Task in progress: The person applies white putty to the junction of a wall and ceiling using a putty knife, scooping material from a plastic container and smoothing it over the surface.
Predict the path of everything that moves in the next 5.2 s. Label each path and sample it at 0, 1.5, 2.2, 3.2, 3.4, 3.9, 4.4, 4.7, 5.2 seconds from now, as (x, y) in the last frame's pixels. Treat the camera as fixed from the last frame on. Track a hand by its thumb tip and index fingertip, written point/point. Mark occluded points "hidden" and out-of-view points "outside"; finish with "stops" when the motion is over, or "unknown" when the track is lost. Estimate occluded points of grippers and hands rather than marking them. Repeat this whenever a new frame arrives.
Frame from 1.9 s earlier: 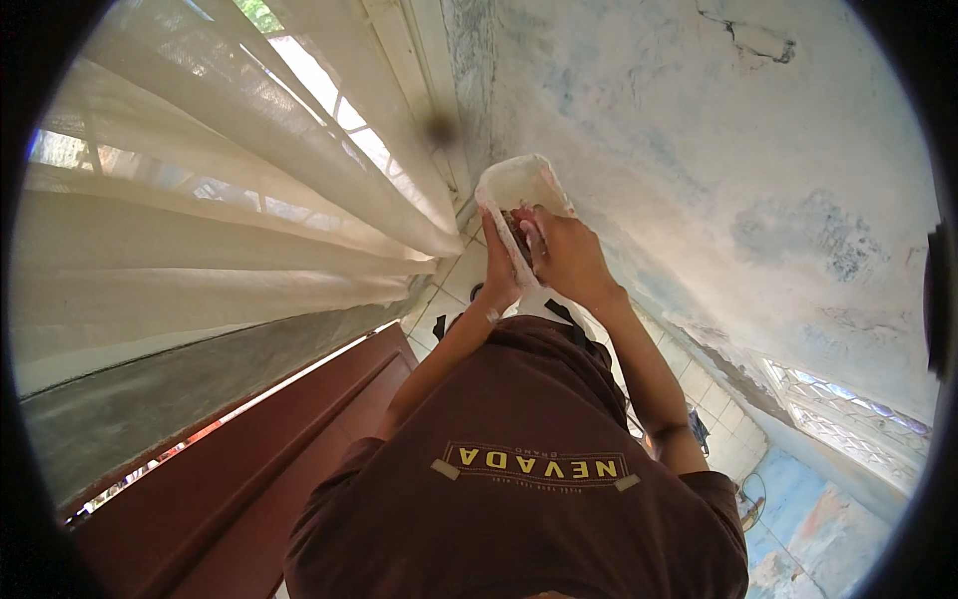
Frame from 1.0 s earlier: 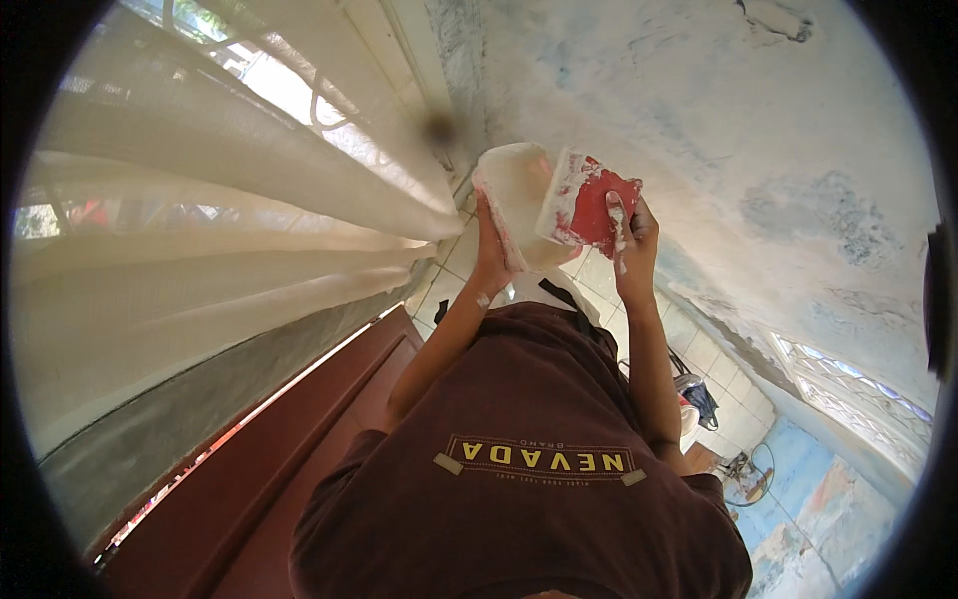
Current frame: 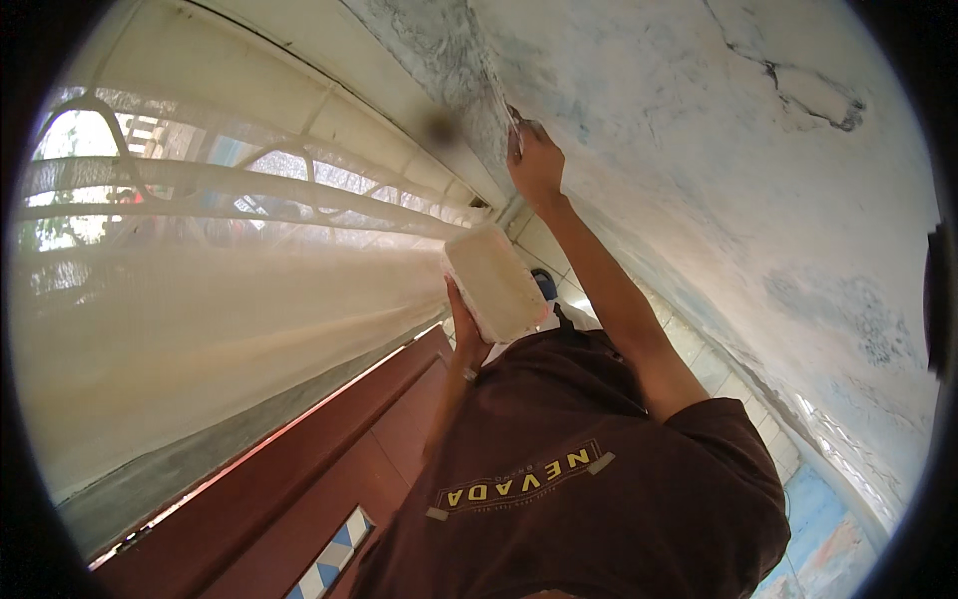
red putty knife: (509, 115) (506, 142) (503, 109) (496, 101) (478, 165) (503, 129) (506, 137) (474, 194) (484, 163)
right hand: (514, 131)/(516, 124) (504, 150)/(508, 141) (503, 130)/(506, 123) (491, 128)/(495, 116) (480, 174)/(482, 166) (501, 147)/(504, 138) (499, 152)/(504, 145) (477, 205)/(479, 191) (482, 171)/(487, 169)

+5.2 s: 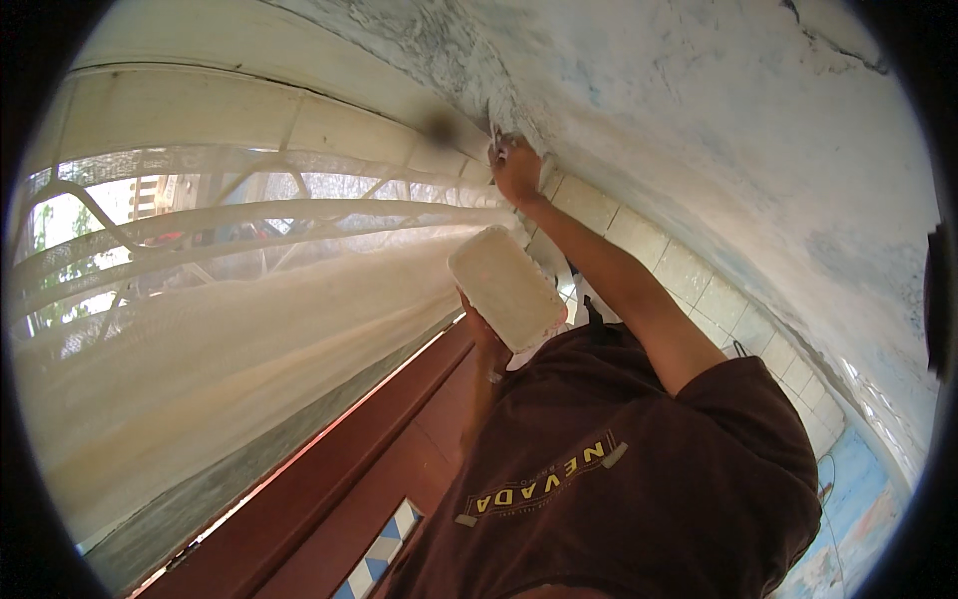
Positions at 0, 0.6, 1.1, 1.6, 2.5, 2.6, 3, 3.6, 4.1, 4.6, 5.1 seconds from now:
plastic putty container: (507, 288) (511, 277) (509, 273) (516, 236) (510, 233) (510, 230) (505, 250) (506, 274) (499, 286) (503, 282) (527, 253)
red putty knife: (495, 139) (478, 120) (542, 139) (544, 221) (549, 205) (554, 190) (547, 81) (521, 105) (520, 135) (506, 146) (590, 195)
left hand: (463, 288)/(495, 263) (463, 277)/(497, 255) (457, 279)/(490, 252) (464, 240)/(512, 206) (462, 231)/(510, 198) (461, 234)/(505, 201) (455, 258)/(492, 231) (457, 278)/(490, 252) (457, 288)/(487, 262) (454, 286)/(486, 260) (470, 252)/(512, 225)
right hand: (495, 148)/(500, 144) (479, 143)/(482, 123) (560, 137)/(555, 121) (544, 228)/(540, 207) (561, 183)/(555, 176) (573, 176)/(558, 169) (549, 95)/(547, 92) (515, 118)/(516, 110) (512, 139)/(514, 132) (515, 158)/(516, 150) (619, 196)/(592, 175)

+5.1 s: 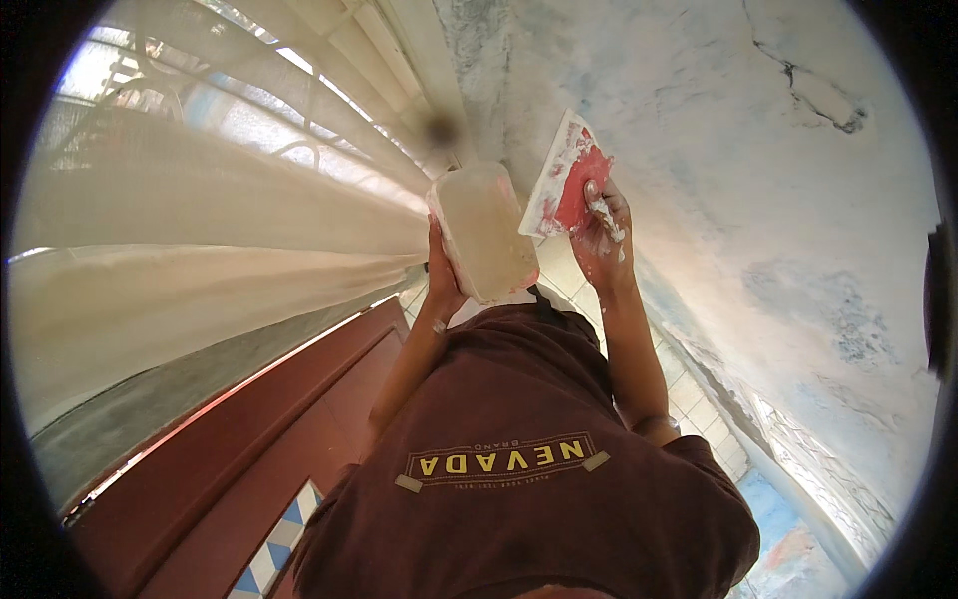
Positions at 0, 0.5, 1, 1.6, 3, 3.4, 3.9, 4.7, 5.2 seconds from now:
plastic putty container: (484, 232) (481, 220) (471, 198) (479, 209) (498, 199) (503, 214) (489, 216) stops
red putty knife: (570, 180) (536, 202) (480, 216) (526, 194) (521, 237) (542, 201) (553, 196) stops
left hand: (431, 216)/(474, 204) (433, 206)/(477, 187) (421, 209)/(464, 184) (431, 197)/(480, 177) (471, 189)/(499, 190) (477, 191)/(490, 193) (453, 196)/(483, 188) (461, 206)/(480, 200) (462, 206)/(478, 201)
right hand: (598, 185)/(576, 164) (554, 200)/(552, 173) (486, 214)/(481, 192) (540, 192)/(540, 182) (523, 236)/(519, 224) (564, 215)/(564, 202) (577, 183)/(570, 180) (563, 180)/(560, 178) (570, 181)/(563, 175)

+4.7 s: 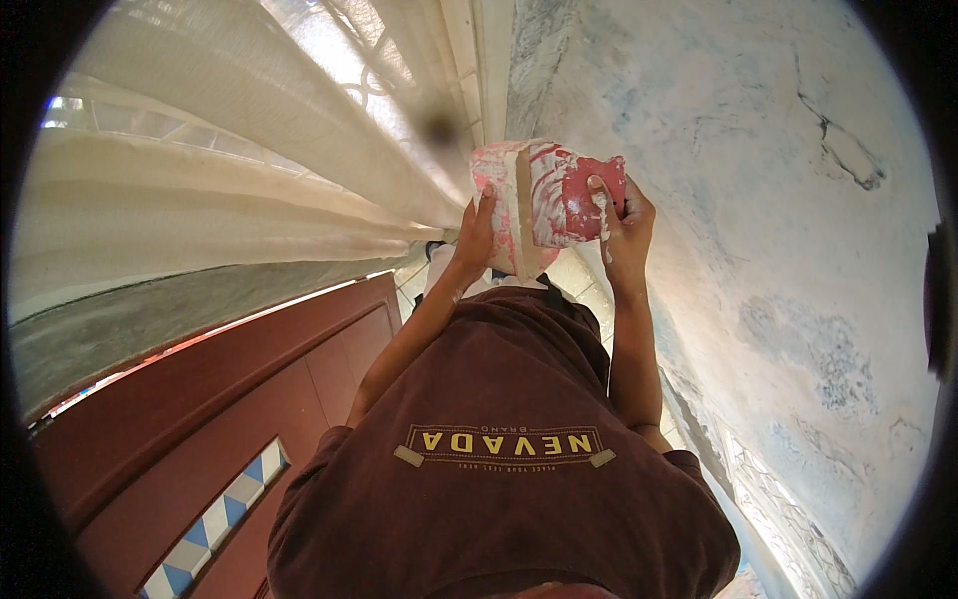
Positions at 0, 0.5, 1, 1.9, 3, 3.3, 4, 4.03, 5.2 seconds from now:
plastic putty container: (512, 208) (511, 209) (514, 221) (516, 232) (463, 241) (465, 238) hidden hidden (453, 234)
red putty knife: (575, 195) (576, 195) (582, 177) (575, 129) (551, 107) (533, 95) (510, 73) (507, 83) (530, 58)
left hand: (485, 188)/(503, 187) (487, 188)/(502, 187) (499, 201)/(504, 201) (501, 214)/(504, 214) (425, 222)/(454, 219) (432, 215)/(464, 209) unknown
right hand: (594, 180)/(590, 178) (600, 183)/(594, 176) (607, 157)/(598, 152) (591, 113)/(588, 110) (544, 114)/(549, 104) (533, 98)/(541, 90) (500, 94)/(506, 86) (497, 103)/(503, 94) (523, 73)/(526, 67)

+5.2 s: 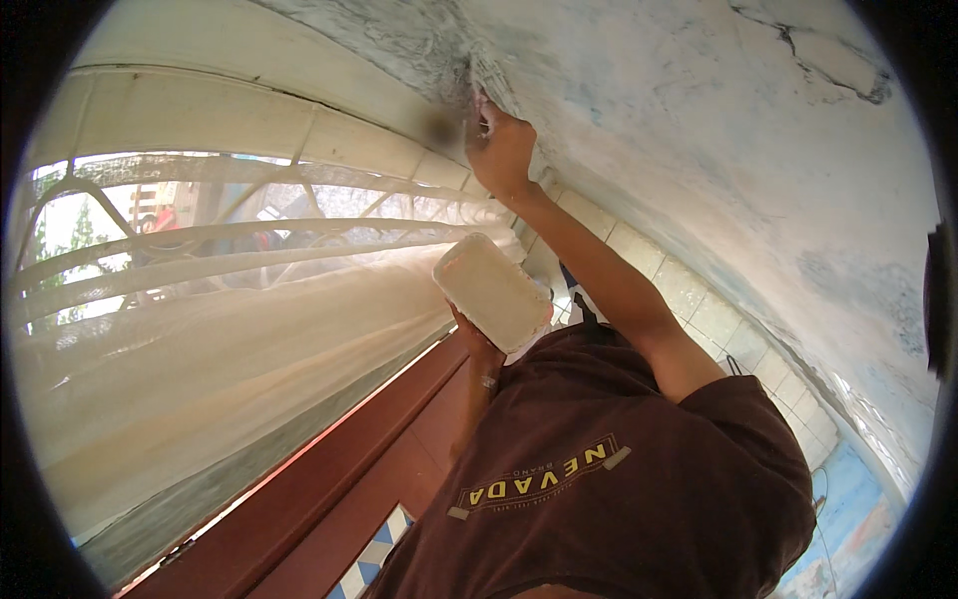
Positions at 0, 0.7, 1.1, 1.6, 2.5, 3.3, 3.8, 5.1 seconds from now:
plastic putty container: (491, 292) (490, 286) (496, 283) (494, 284) (508, 270) (531, 240) (546, 233) (567, 255)
red putty knife: (477, 99) (515, 94) (549, 104) (526, 82) (521, 162) (571, 253) (540, 276) (603, 216)
left hand: (466, 292)/(474, 270) (449, 293)/(473, 267) (455, 290)/(482, 265) (450, 296)/(478, 269) (459, 278)/(491, 253) (491, 228)/(536, 211) (521, 236)/(554, 223) (530, 239)/(557, 227)
right hand: (478, 117)/(479, 108) (526, 121)/(522, 112) (557, 117)/(554, 105) (538, 96)/(533, 82) (519, 160)/(516, 149) (589, 260)/(588, 250) (546, 283)/(553, 283) (611, 192)/(617, 181)

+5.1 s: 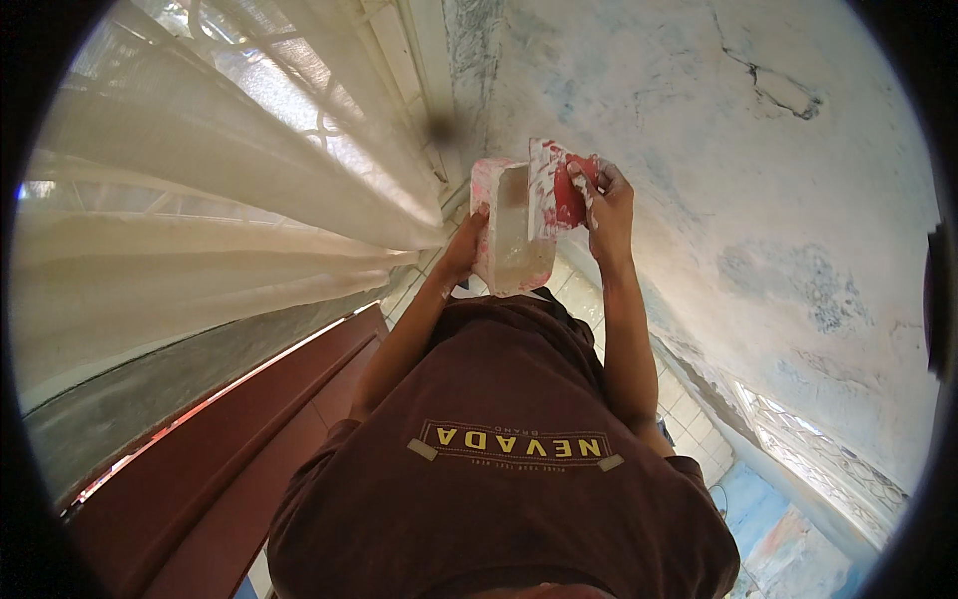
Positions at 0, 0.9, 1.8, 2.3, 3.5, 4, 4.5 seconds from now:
plastic putty container: (510, 226) (467, 212) (447, 212) (461, 213) hidden (446, 226) (451, 219)
red putty knife: (560, 187) (503, 213) (526, 68) (585, 128) (548, 106) (522, 72) (583, 140)
left hand: (481, 203)/(504, 202) (429, 194)/(472, 188) (404, 200)/(442, 189) (422, 195)/(460, 190) unknown
right hand: (573, 166)/(576, 162) (532, 240)/(533, 232) (536, 82)/(542, 81) (588, 135)/(591, 134) (552, 113)/(557, 111) (528, 83)/(532, 81) (584, 148)/(587, 147)

